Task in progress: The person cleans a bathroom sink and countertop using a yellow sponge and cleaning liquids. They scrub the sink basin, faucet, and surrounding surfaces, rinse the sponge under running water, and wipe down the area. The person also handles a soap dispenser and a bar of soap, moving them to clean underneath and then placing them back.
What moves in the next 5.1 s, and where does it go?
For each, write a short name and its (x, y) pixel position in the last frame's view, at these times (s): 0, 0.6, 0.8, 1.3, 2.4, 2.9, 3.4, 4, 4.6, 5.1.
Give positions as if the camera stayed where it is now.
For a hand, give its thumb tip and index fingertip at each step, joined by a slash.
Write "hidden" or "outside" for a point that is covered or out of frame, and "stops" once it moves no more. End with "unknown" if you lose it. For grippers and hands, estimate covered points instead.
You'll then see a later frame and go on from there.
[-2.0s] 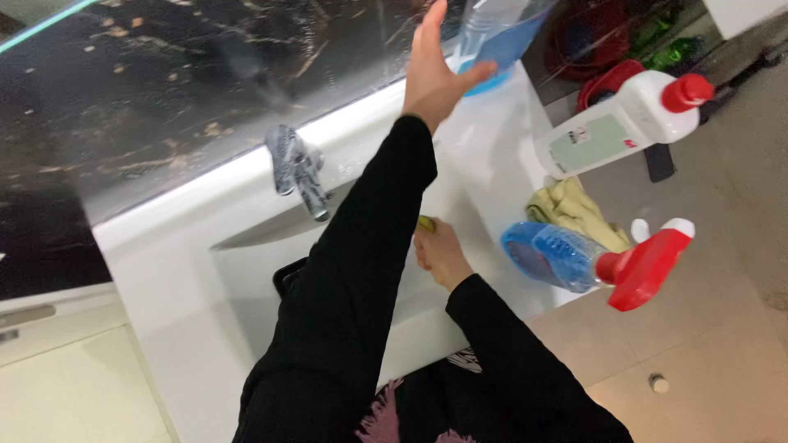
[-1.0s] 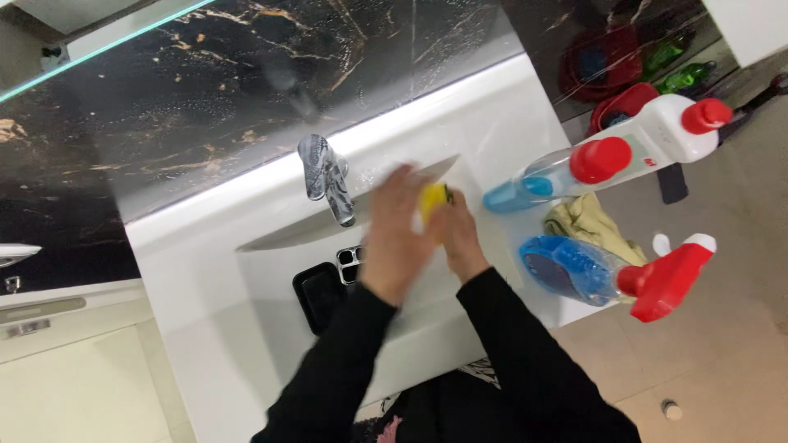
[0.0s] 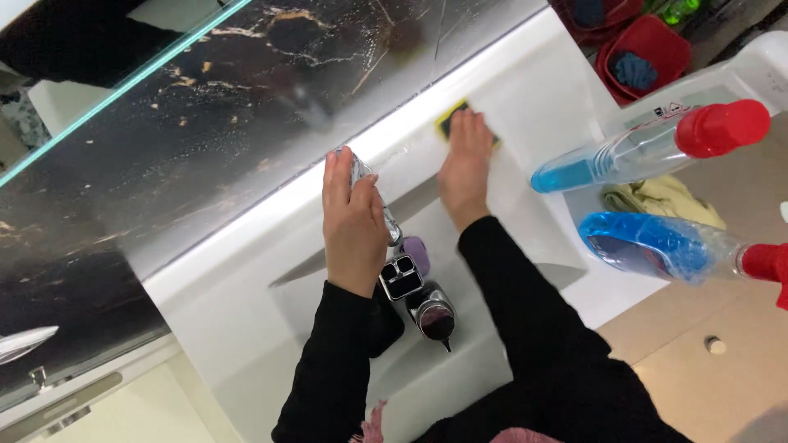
yellow and green sponge: (463, 124) (571, 30) (533, 24) (382, 171) outside outside outside outside outside (293, 97)
right hand: (458, 150)/(458, 113) (558, 53)/(595, 31) (521, 46)/(553, 13) (401, 170)/(389, 169) outside (532, 33)/(554, 24) unknown

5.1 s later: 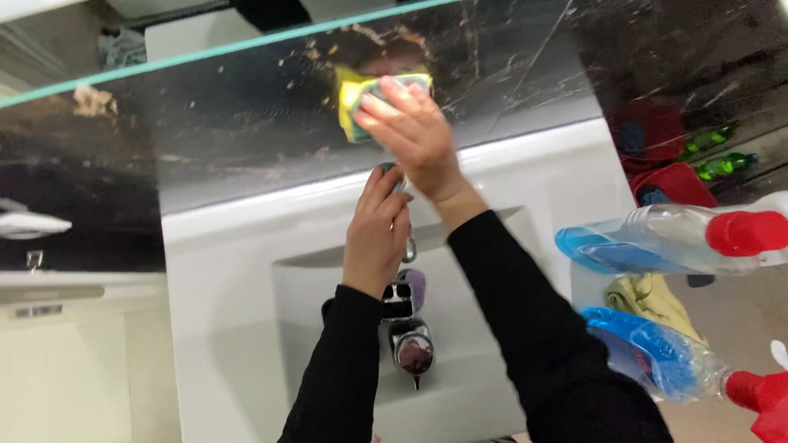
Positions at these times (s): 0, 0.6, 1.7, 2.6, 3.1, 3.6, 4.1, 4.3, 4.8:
yellow and green sponge: (379, 103) (450, 135) (521, 122) (411, 262) (430, 215) (420, 277) (415, 268) (398, 237) (403, 261)
left hand: (401, 209)/(413, 201) (405, 200)/(410, 192) (409, 206)/(416, 196) (398, 195)/(397, 175) (355, 259)/(355, 242) (360, 282)/(363, 269) (370, 288)/(376, 279) (375, 288)/(378, 275) (389, 293)/(392, 281)
right hand: (384, 122)/(367, 110) (455, 143)/(436, 131) (529, 131)/(524, 126) (424, 249)/(421, 251) (428, 215)/(430, 193) (431, 279)/(422, 266) (422, 228)/(405, 239) (389, 245)/(392, 228) (406, 234)/(397, 243)

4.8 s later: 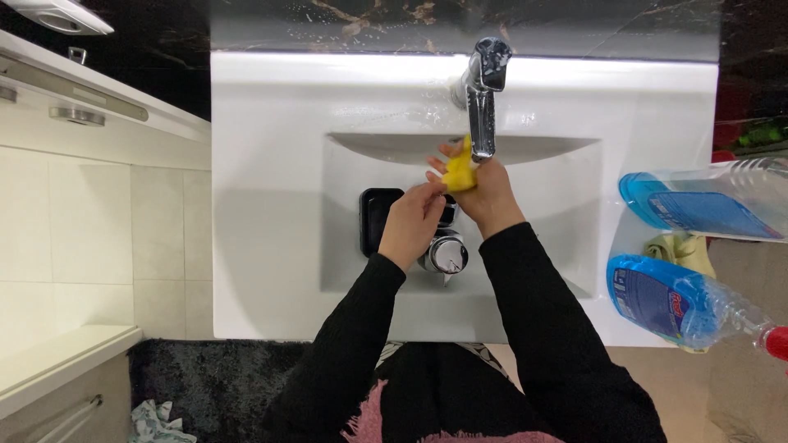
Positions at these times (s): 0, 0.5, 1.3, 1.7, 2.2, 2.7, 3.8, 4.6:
yellow and green sponge: (461, 170) hidden hidden (468, 178) (489, 188) (728, 4) outside outside
left hand: (441, 197)/(444, 187) (442, 205)/(446, 195) (441, 202)/(444, 193) (447, 183)/(442, 171) (477, 184)/(472, 166) (317, 184)/(314, 163) (140, 115)/(152, 83) (234, 135)/(243, 111)
right hand: (470, 143)/(461, 150) (466, 153)/(462, 143) (481, 144)/(473, 160) (480, 139)/(474, 140) (504, 147)/(497, 162) (699, 83)/(730, 60) outside outside

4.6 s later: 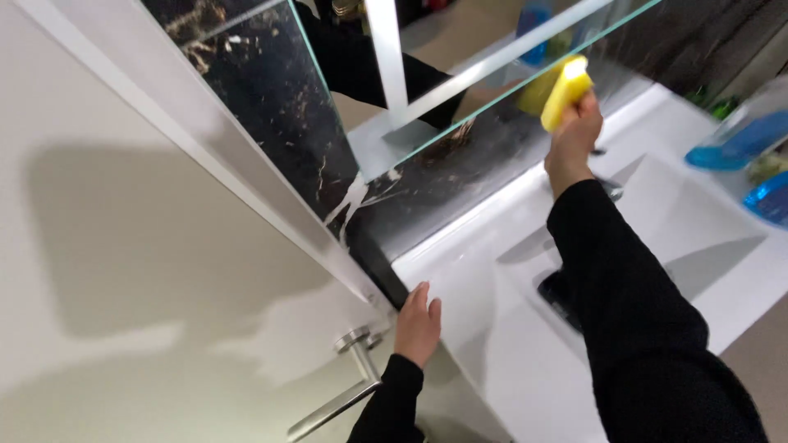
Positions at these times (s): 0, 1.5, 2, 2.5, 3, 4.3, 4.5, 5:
yellow and green sponge: (566, 92) (508, 156) (520, 162) (431, 236) (488, 195) (475, 239) (463, 273) (604, 418)
left hand: (435, 302)/(426, 285) (433, 308)/(430, 279) (432, 311)/(430, 281) (437, 312)/(428, 287) (421, 316)/(412, 301) (435, 324)/(420, 300) (431, 322)/(416, 300) (443, 349)/(431, 324)
right hand: (561, 106)/(564, 85) (520, 157)/(516, 159) (512, 178)/(526, 163) (448, 237)/(442, 228) (494, 201)/(491, 198) (492, 240)/(481, 233) (478, 279)/(459, 269) (620, 409)/(596, 400)

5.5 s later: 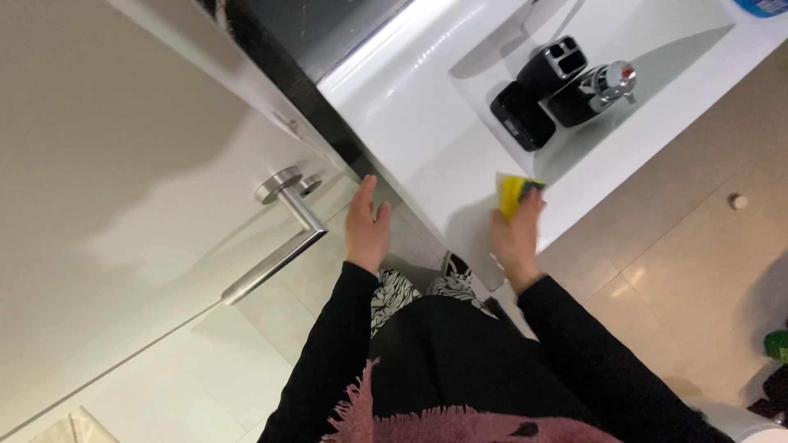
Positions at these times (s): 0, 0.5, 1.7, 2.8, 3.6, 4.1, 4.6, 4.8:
yellow and green sponge: (518, 196) (358, 63) outside hidden outside outside outside outside
black toothbrush holder with chrome top: (557, 63) (557, 63) (557, 63) (557, 63) (562, 61) (564, 54) (562, 37) (554, 43)
left hand: (383, 207)/(370, 180) (365, 215)/(356, 188) outside outside (557, 92)/(532, 45) (569, 58)/(529, 52) (541, 21)/(534, 43) (523, 34)/(527, 47)
right hand: (496, 213)/(532, 190) (370, 79)/(367, 58) outside (560, 2)/outside (546, 6)/outside outside/(550, 13) outside (551, 20)/(537, 4)

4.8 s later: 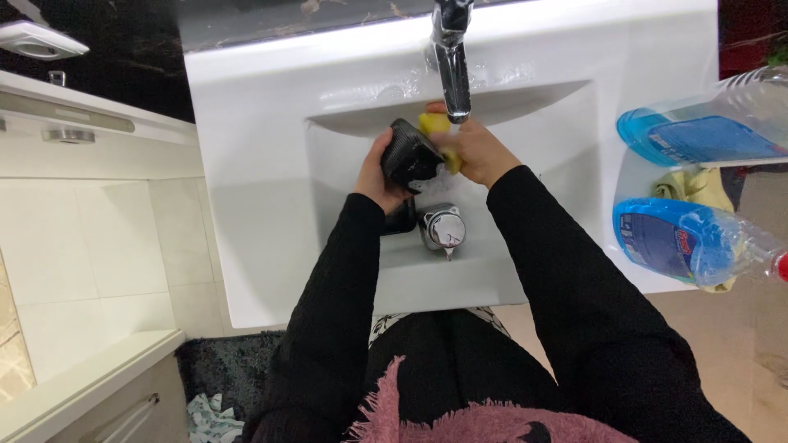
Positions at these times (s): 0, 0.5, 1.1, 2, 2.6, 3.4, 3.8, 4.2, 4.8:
yellow and green sponge: (440, 138) (436, 135) (438, 120) (502, 172) stops
black toothbrush holder with chrome top: (412, 156) (393, 155) (417, 152) (419, 138) (416, 134) (349, 135) (337, 144) (416, 147) (450, 152)
purple bar of soap: (438, 185) (438, 185) (438, 185) (438, 170) (438, 161) (379, 150) (389, 137) (552, 115) (630, 38)
left hand: (393, 129)/(412, 143) (403, 154)/(375, 130) (427, 183)/(409, 128) (425, 162)/(409, 111) (428, 160)/(402, 111) (370, 158)/(324, 117) (361, 165)/(314, 127) (426, 171)/(402, 122) (450, 174)/(446, 128)
right hand: (424, 134)/(429, 111) (426, 123)/(435, 112) (441, 97)/(444, 98) (437, 173)/(442, 174) (434, 171)/(430, 153) (372, 162)/(382, 144) (380, 152)/(388, 143) (542, 124)/(544, 123) (589, 76)/(603, 56)

